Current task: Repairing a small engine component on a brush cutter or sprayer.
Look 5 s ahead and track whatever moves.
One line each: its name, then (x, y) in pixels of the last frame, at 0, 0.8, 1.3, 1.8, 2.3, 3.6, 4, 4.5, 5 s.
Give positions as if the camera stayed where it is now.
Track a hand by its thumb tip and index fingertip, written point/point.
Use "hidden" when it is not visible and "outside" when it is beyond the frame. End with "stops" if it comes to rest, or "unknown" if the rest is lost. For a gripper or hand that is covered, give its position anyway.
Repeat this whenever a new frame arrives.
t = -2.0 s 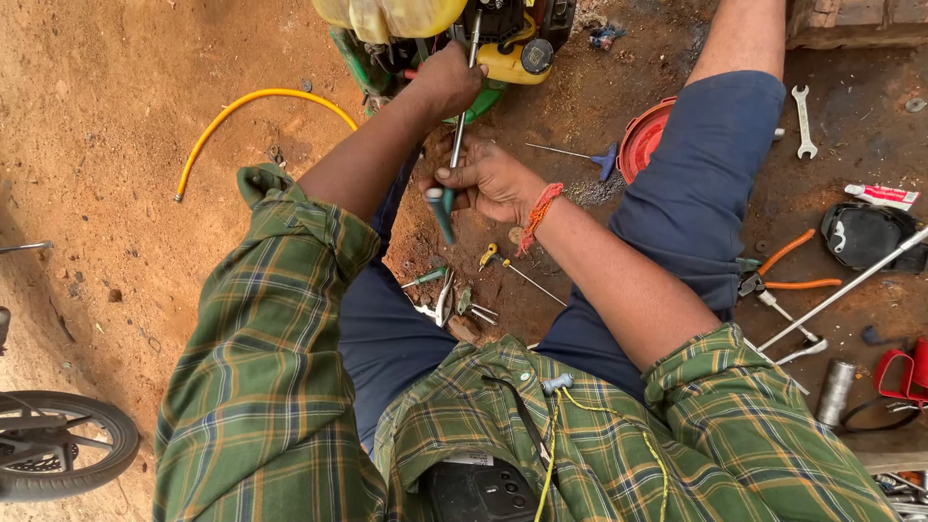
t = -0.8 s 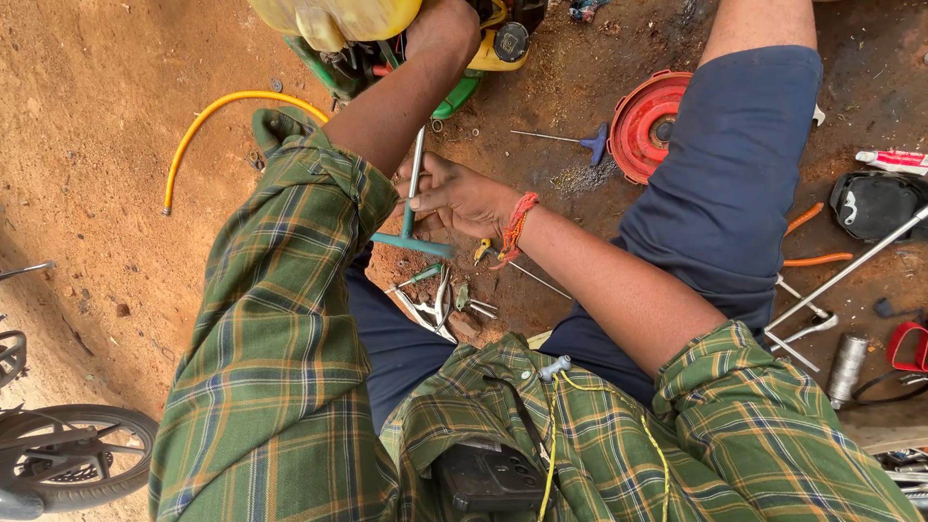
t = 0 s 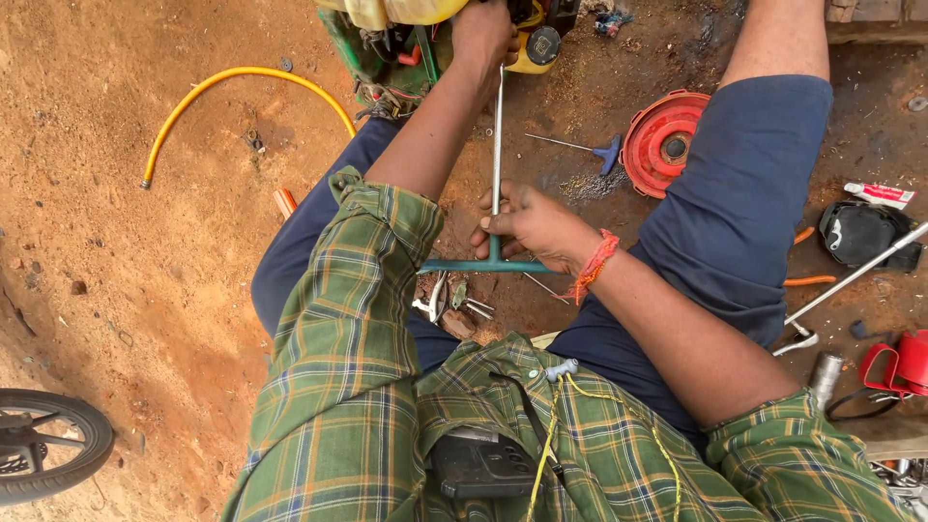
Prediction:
T-handle socket wrench with teal grip: (497, 174) (526, 135) (533, 128) (535, 117) (498, 117) (485, 126) (490, 157) (490, 152) (464, 179)
left hand: (504, 11)/(513, 22) (488, 3)/(498, 8) outside/(501, 7) (460, 109)/(465, 117) (490, 200)/(459, 210) (493, 146)/(504, 150) (524, 88)/(508, 93) (537, 22)/(527, 13) (536, 17)/(528, 21)
right hand: (487, 222)/(482, 209) (522, 172)/(506, 168) (528, 157)/(511, 154) (530, 143)/(513, 138) (487, 133)/(467, 130) (460, 174)/(448, 165) (483, 175)/(470, 169) (478, 186)/(479, 172) (463, 195)/(462, 139)

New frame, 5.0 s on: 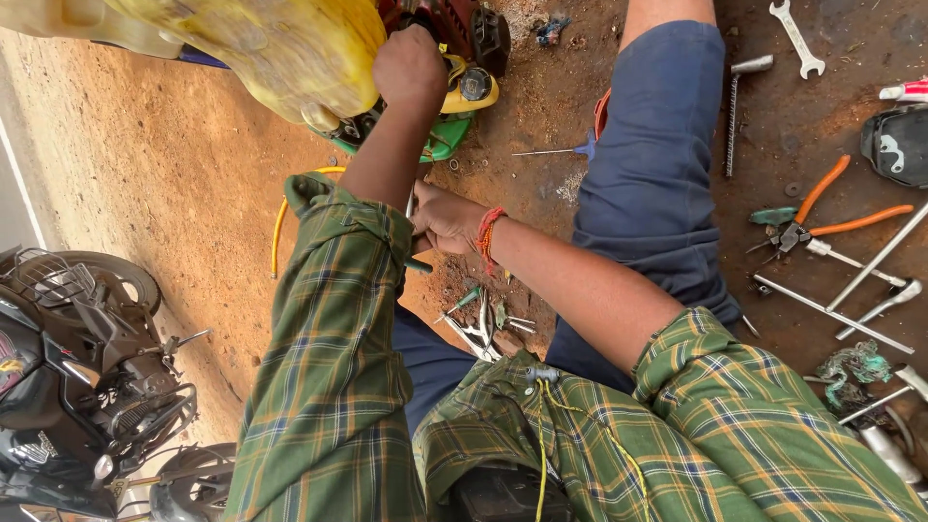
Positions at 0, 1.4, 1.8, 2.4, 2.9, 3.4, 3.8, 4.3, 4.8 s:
T-handle socket wrench with teal grip: (410, 207) (466, 250) (466, 252) (443, 197) (512, 169) (505, 162) stops
left hand: (419, 51)/(418, 55) (415, 36)/(406, 48) (402, 36)/(399, 56) (397, 37)/(402, 51) (400, 44)/(407, 46) (353, 73)/(358, 72) (344, 77)/(358, 84) (371, 62)/(375, 61) (381, 72)/(397, 70)
right hand: (396, 226)/(393, 177) (392, 188)/(390, 184) (398, 205)/(399, 180) (439, 233)/(429, 200) (483, 223)/(491, 217) (522, 154)/(526, 119) (892, 118)/(890, 109) (864, 121)/(847, 107) outside

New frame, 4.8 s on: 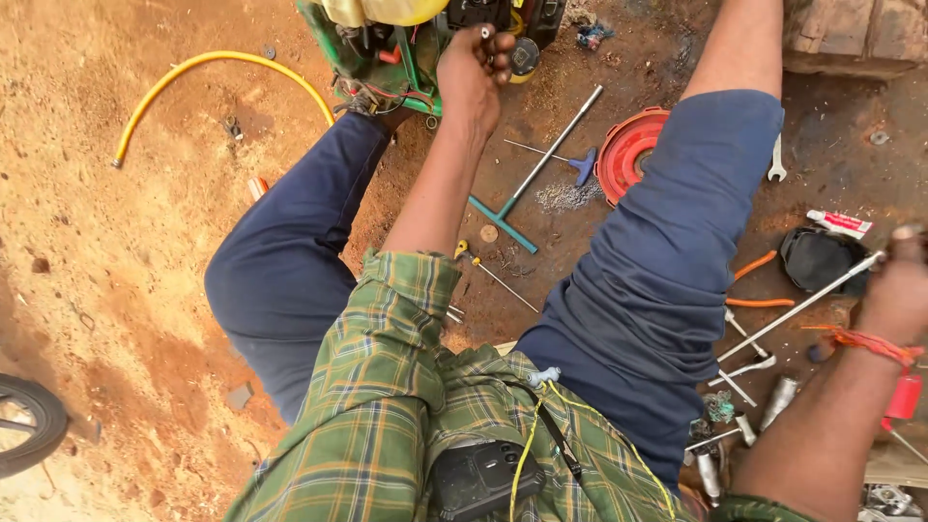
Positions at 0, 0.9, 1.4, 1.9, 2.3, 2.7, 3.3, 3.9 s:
small metal nut: (486, 32) (439, 18) (439, 37) (440, 56) (440, 70) (442, 80) hidden hidden
left hand: (469, 28)/(486, 34) (429, 29)/(433, 26) (437, 22)/(445, 23) (437, 18)/(441, 16) (417, 25)/(441, 32) (422, 67)/(444, 49) (436, 64)/(442, 54) (439, 61)/(442, 56)
right hand: (881, 237)/(883, 234) (444, 16)/(440, 11) (444, 10)/outside (448, 3)/outside (446, 4)/outside (431, 91)/(429, 80) (427, 77)/(421, 67) outside

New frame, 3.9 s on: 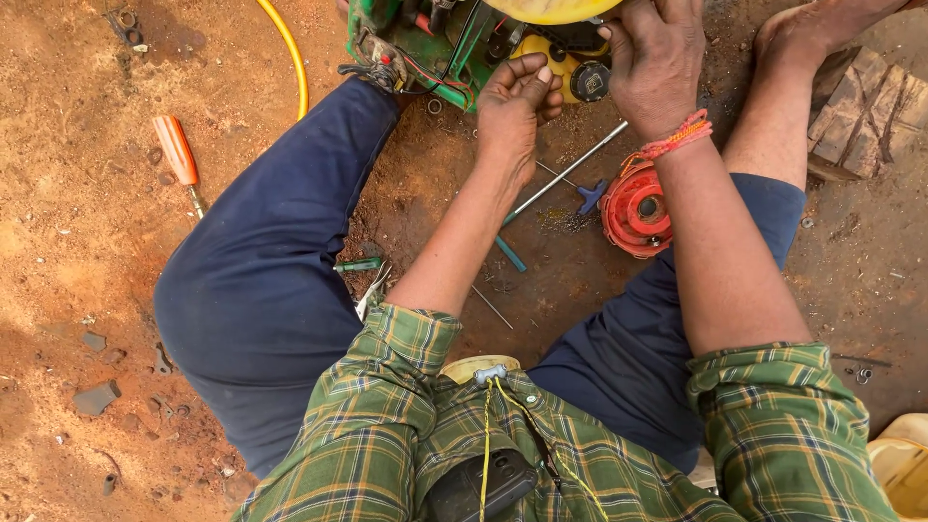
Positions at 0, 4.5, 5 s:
left hand: (546, 69)/(546, 62) (574, 22)/(559, 37) (569, 34)/(563, 52)

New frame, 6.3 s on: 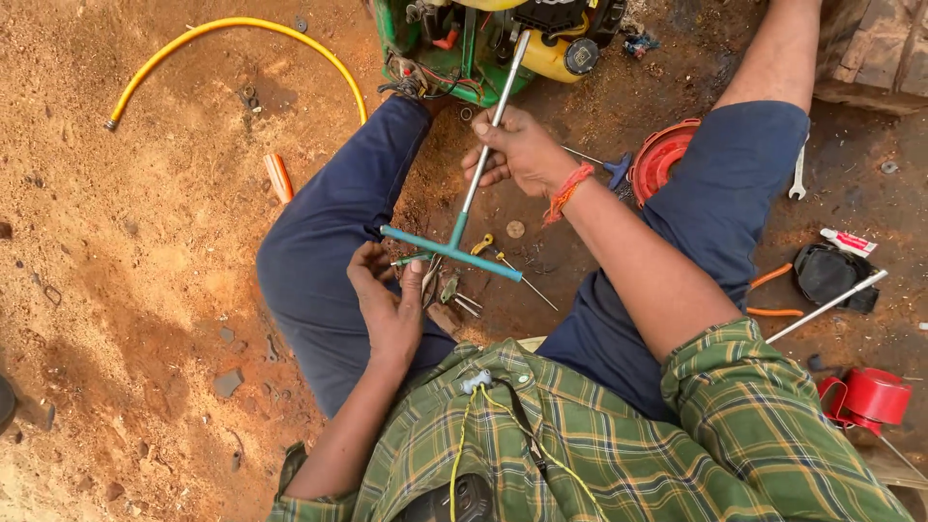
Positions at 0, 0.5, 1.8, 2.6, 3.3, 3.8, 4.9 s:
left hand: (418, 261)/(378, 242) (452, 255)/(460, 250) (429, 237)/(480, 246) (458, 231)/(452, 214) (437, 234)/(452, 208) (408, 221)/(440, 231) (408, 250)/(420, 268)
right hand: (480, 122)/(480, 128) (487, 111)/(479, 117) (497, 104)/(470, 93) (483, 126)/(466, 144) (443, 174)/(452, 195) (446, 175)/(434, 162) (444, 173)/(441, 175)

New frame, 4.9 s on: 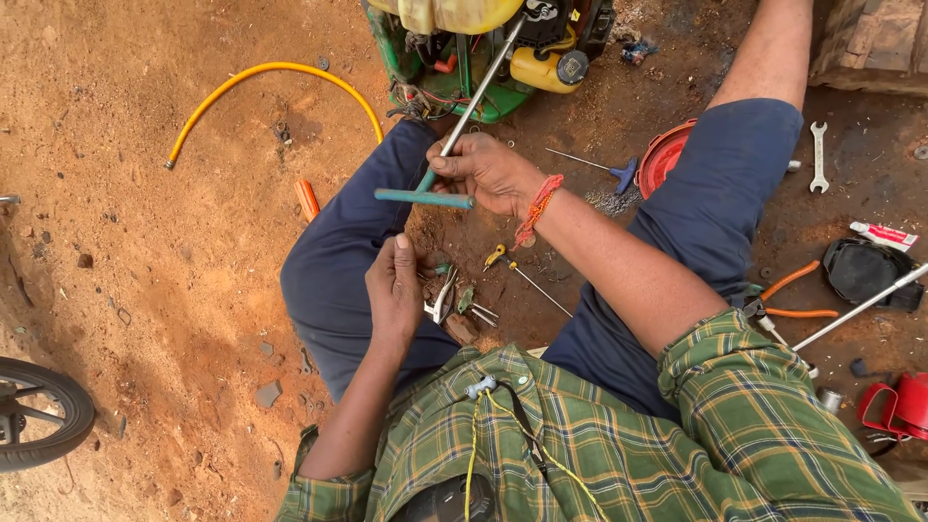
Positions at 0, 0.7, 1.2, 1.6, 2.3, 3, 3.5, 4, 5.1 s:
T-handle socket wrench with teal grip: (465, 119) (465, 113) (468, 115) (461, 133) (467, 146) (481, 139) (480, 140) (489, 144) (474, 134)
left hand: (404, 236)/(419, 255) (400, 215)/(410, 221) (442, 194)/(430, 170) (457, 170)/(456, 174) (429, 199)/(427, 160) (474, 183)/(483, 176) (472, 192)/(471, 175) (455, 217)/(468, 196) (432, 227)/(474, 174)
right hand: (435, 158)/(433, 161) (446, 138)/(439, 131) (455, 117)/(441, 127) (465, 108)/(451, 100) (478, 96)/(460, 106) (475, 112)/(476, 105) (474, 114)/(476, 118) (487, 106)/(487, 116) (455, 156)/(452, 174)

